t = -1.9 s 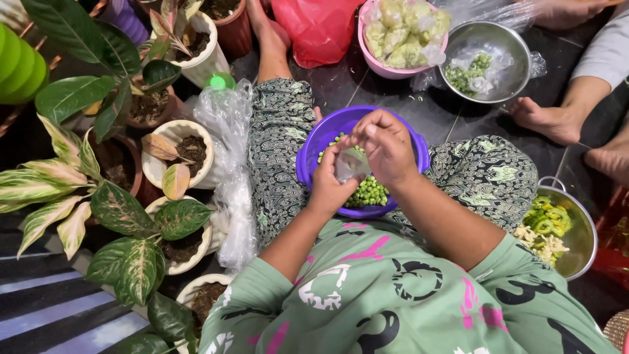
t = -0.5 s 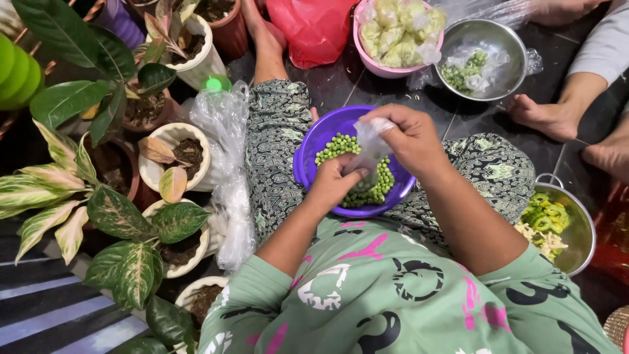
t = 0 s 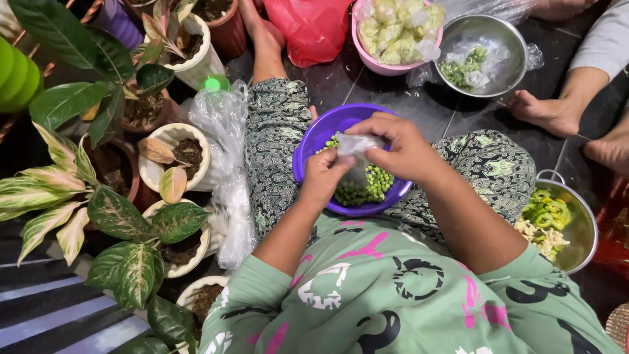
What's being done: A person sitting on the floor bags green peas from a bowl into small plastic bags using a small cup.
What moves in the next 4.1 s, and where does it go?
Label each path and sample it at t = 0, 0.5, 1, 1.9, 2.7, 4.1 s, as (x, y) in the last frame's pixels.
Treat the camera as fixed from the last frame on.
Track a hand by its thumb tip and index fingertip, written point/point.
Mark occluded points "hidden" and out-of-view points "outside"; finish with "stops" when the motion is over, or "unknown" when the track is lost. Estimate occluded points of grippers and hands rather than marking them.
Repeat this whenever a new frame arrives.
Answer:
small clear plastic bag of peas: (356, 157) (348, 156) (348, 161) (388, 180) (355, 156) (383, 190)
left hand: (357, 158)/(355, 160) (350, 157)/(349, 151) (369, 177)/(366, 155) (385, 196)/(387, 203) (338, 140)/(341, 141) (381, 187)/(378, 192)
right hand: (367, 153)/(350, 133) (354, 160)/(349, 139) (351, 160)/(357, 147) (453, 92)/(433, 100) (367, 181)/(365, 178) (386, 178)/(377, 155)

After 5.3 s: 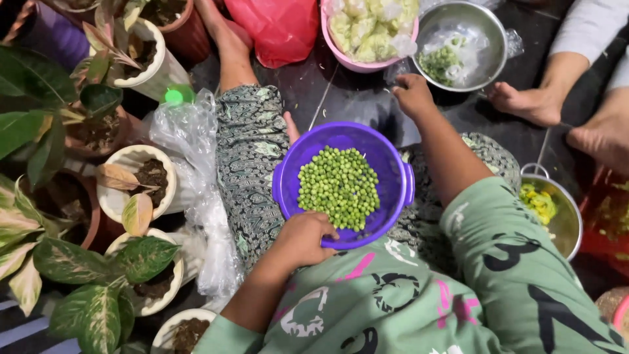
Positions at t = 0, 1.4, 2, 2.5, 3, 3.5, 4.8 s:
small clear plastic bag of peas: hidden (335, 139) (321, 148) (266, 114) (329, 172) (326, 167) (316, 168)
left hand: (332, 251)/(332, 241) (313, 172)/(338, 165) (306, 165)/(278, 137) (285, 141)/(289, 131) (308, 166)/(320, 163) (293, 164)/(306, 139) (343, 204)/(343, 206)
right hand: (393, 86)/(396, 77) (359, 201)/(341, 195) (336, 222)/(339, 216) (354, 201)/(348, 193) (394, 256)/(379, 159) (368, 196)/(368, 190) (359, 186)/(358, 178)

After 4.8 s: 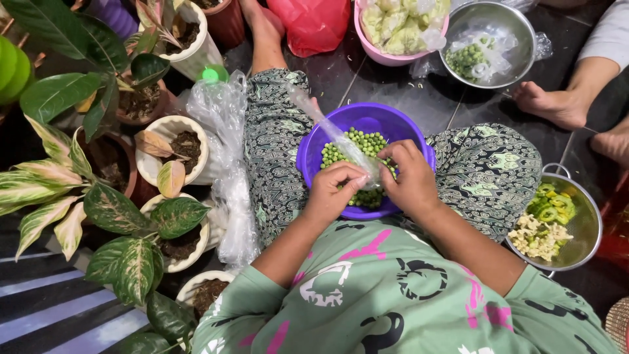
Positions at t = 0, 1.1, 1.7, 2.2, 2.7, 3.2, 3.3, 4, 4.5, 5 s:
small clear plastic bag of peas: (342, 144) (372, 184) (350, 172) (353, 174) (351, 156) (356, 142) (361, 137) (355, 171) (322, 164) (324, 170)
left hand: (366, 178)/(366, 181) (364, 196)/(365, 200) (342, 159)/(344, 174) (353, 167)/(355, 183) (345, 166)/(333, 138) (333, 163)/(330, 154) (345, 166)/(339, 149) (360, 181)/(355, 141) (332, 163)/(310, 135) (323, 162)/(308, 139)
right hand: (382, 165)/(381, 157) (379, 178)/(370, 175) (375, 180)/(375, 178) (379, 164)/(382, 172) (356, 179)/(371, 187) (370, 169)/(376, 166) (372, 171)/(378, 167) (367, 158)/(370, 166) (347, 183)/(346, 161) (352, 193)/(347, 167)

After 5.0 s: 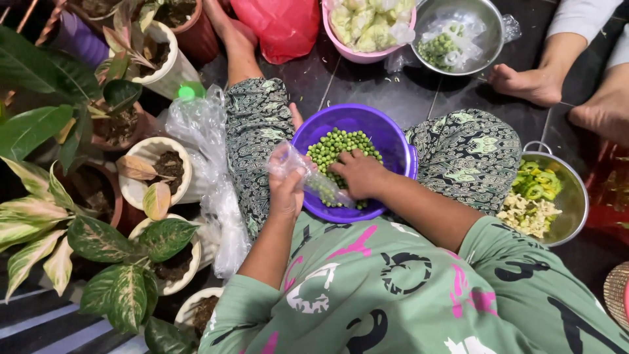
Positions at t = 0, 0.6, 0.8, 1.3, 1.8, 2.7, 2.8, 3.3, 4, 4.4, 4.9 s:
small clear plastic bag of peas: (307, 175) (307, 176) (306, 175) (307, 177) (309, 163) (342, 162) (342, 162) (330, 162) (311, 158) (314, 161) (331, 165)
handful of green peas: hidden hidden hidden (363, 149) (368, 136) (364, 125) (359, 129) hidden hidden hidden hidden
handful of green peas: hidden hidden hidden hidden hidden hidden hidden hidden hidden (357, 165) (375, 131)
left hand: (304, 167)/(288, 147) (302, 167)/(287, 149) (301, 167)/(287, 150) (304, 167)/(289, 148) (327, 164)/(302, 139) (355, 169)/(338, 138) (354, 170)/(339, 139) (343, 168)/(324, 140) (328, 166)/(307, 137) (328, 166)/(308, 137) (343, 175)/(330, 144)
right hand: (340, 194)/(333, 169) (350, 192)/(347, 188) (350, 191)/(347, 187) (364, 124)/(354, 136) (381, 110)/(365, 120) (379, 94)/(365, 104) (374, 99)/(363, 109) (366, 100)/(356, 106) (357, 204)/(351, 195) (351, 159)/(345, 153) (385, 104)/(372, 111)

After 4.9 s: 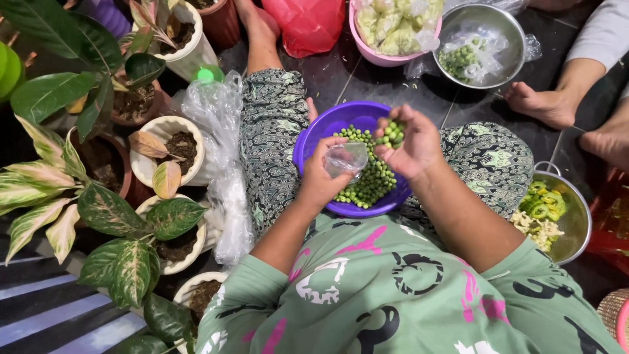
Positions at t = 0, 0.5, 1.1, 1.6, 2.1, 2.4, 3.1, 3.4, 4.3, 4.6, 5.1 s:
handful of green peas: (392, 134) (363, 144) hidden hidden hidden hidden hidden hidden hidden hidden hidden
handful of green peas: hidden hidden hidden hidden hidden (363, 170) (376, 164) (375, 176) (376, 161) (389, 152) (370, 133)
left hand: (355, 174)/(346, 142) (362, 173)/(351, 143) (359, 171)/(347, 140) (347, 166)/(334, 136) (346, 167)/(332, 137) (349, 167)/(333, 139) (333, 162)/(330, 162) (334, 158)/(330, 158) (342, 159)/(338, 155) (348, 156)/(347, 153) (344, 144)/(348, 146)
right hand: (405, 108)/(392, 113) (377, 110)/(370, 118) (370, 129)/(369, 142) (367, 140)/(363, 139) (365, 199)/(356, 187) (364, 181)/(357, 177) (373, 139)/(365, 149) (359, 155)/(367, 163) (362, 169)/(367, 169) (388, 124)/(385, 135) (383, 108)/(379, 122)

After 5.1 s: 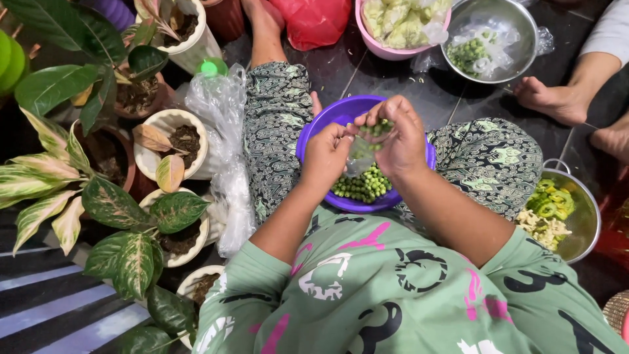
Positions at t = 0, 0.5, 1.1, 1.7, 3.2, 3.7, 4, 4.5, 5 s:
small clear plastic bag of peas: (361, 155) (354, 157) (364, 143) (397, 160) (367, 154) (367, 170) (372, 168) (373, 164) (371, 173)
left hand: (349, 138)/(354, 141) (347, 132)/(350, 138) (351, 121)/(354, 108) (389, 192)/(390, 164) (354, 123)/(360, 126) (367, 150)/(375, 135) (364, 159)/(370, 149) (372, 157)/(367, 161) (372, 166)/(370, 171)
right hand: (391, 103)/(386, 117) (377, 117)/(369, 127) (356, 144)/(357, 133) (465, 66)/(444, 84) (368, 181)/(363, 192) (376, 172)/(375, 173) (359, 177)/(374, 163) (376, 157)/(381, 159) (381, 165)/(385, 154)

